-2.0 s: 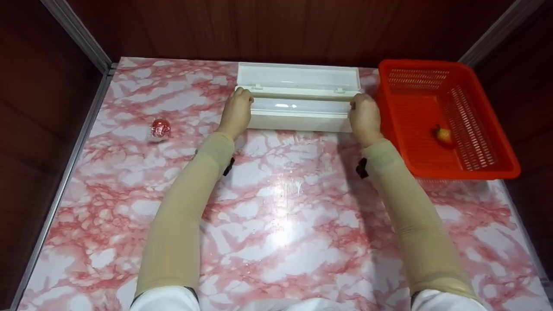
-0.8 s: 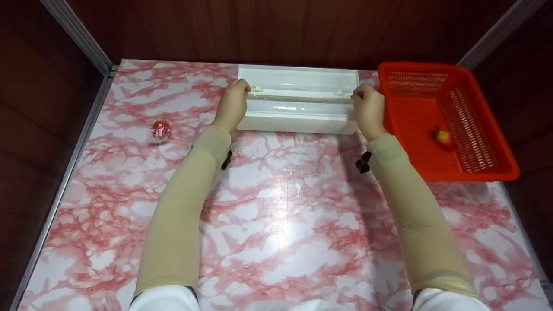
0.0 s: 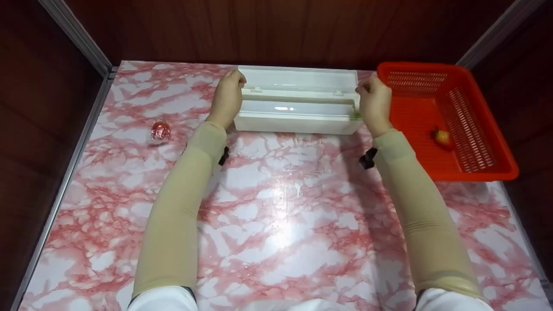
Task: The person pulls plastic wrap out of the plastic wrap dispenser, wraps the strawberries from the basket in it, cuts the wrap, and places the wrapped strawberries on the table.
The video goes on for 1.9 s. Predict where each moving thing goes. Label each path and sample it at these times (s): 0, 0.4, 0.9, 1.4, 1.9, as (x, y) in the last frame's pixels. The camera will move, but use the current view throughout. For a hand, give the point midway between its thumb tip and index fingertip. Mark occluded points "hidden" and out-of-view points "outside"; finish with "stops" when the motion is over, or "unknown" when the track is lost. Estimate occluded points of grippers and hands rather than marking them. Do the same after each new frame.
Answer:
clear plastic wrap sheet: (301, 94) (301, 90) (302, 87) (302, 85) (303, 81)
left hand: (249, 80) (247, 75) (245, 69) (244, 64) (242, 57)
right hand: (365, 84) (367, 79) (371, 74) (376, 68) (380, 61)

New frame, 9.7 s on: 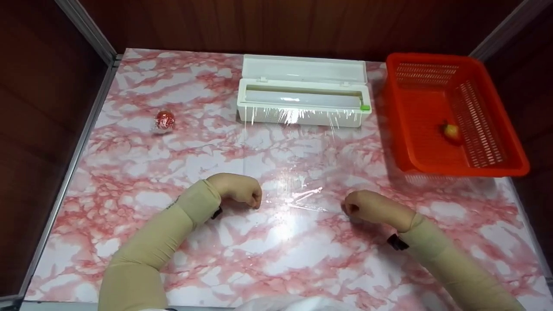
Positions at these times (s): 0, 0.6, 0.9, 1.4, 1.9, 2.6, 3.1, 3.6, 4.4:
left hand: (259, 204) (259, 204) (261, 201) (262, 201) (263, 202) (264, 204) (262, 207) (293, 201) (298, 214)
right hand: (354, 212) (354, 214) (356, 216) (356, 219) (354, 216) (308, 205) (307, 211) (306, 215) (319, 214)

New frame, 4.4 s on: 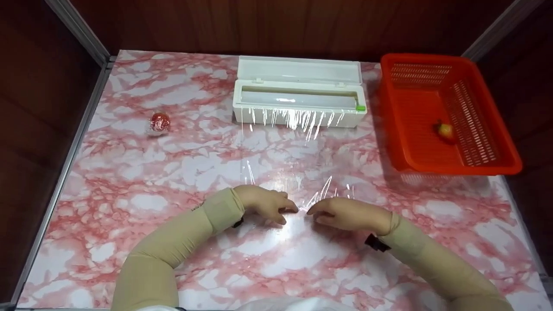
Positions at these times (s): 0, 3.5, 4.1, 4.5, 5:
red-yellow strawberry with green leaves: (445, 130) (450, 82) (398, 52) (359, 73) (314, 134)
right hand: (316, 214) (447, 72) (393, 51) (357, 74) (312, 135)

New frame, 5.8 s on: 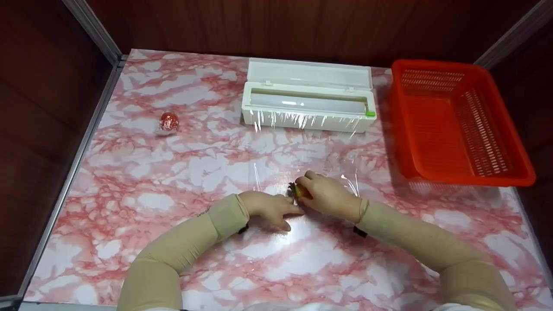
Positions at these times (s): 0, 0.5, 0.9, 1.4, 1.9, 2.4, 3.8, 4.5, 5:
clear plastic wrap sheet: (304, 164) (305, 164) (305, 164) (305, 163) (305, 161) (305, 160) (306, 154) (306, 151) (306, 149)
red-yellow strawberry with green leaves: (301, 191) (299, 193) (297, 196) (297, 195) (298, 191) (298, 190) hidden (303, 183) (302, 180)
left hand: (302, 218) (301, 220) (299, 222) (296, 221) (290, 213) (294, 205) (305, 192) (303, 178) (302, 175)
right hand: (303, 188) (303, 197) (301, 199) (306, 193) (303, 191) (304, 191) (306, 186) (310, 180) (308, 178)

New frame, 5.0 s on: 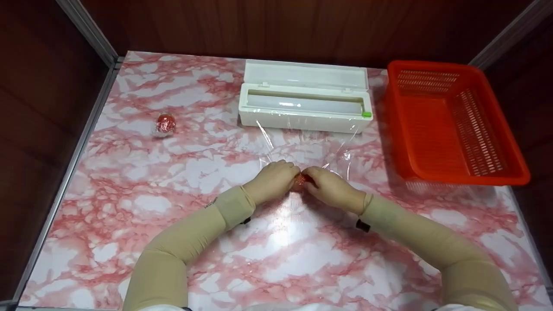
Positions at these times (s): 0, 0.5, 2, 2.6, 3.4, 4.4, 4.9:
left hand: (300, 176) (299, 174) (269, 187) (272, 185) (263, 172) (296, 172) (307, 176)

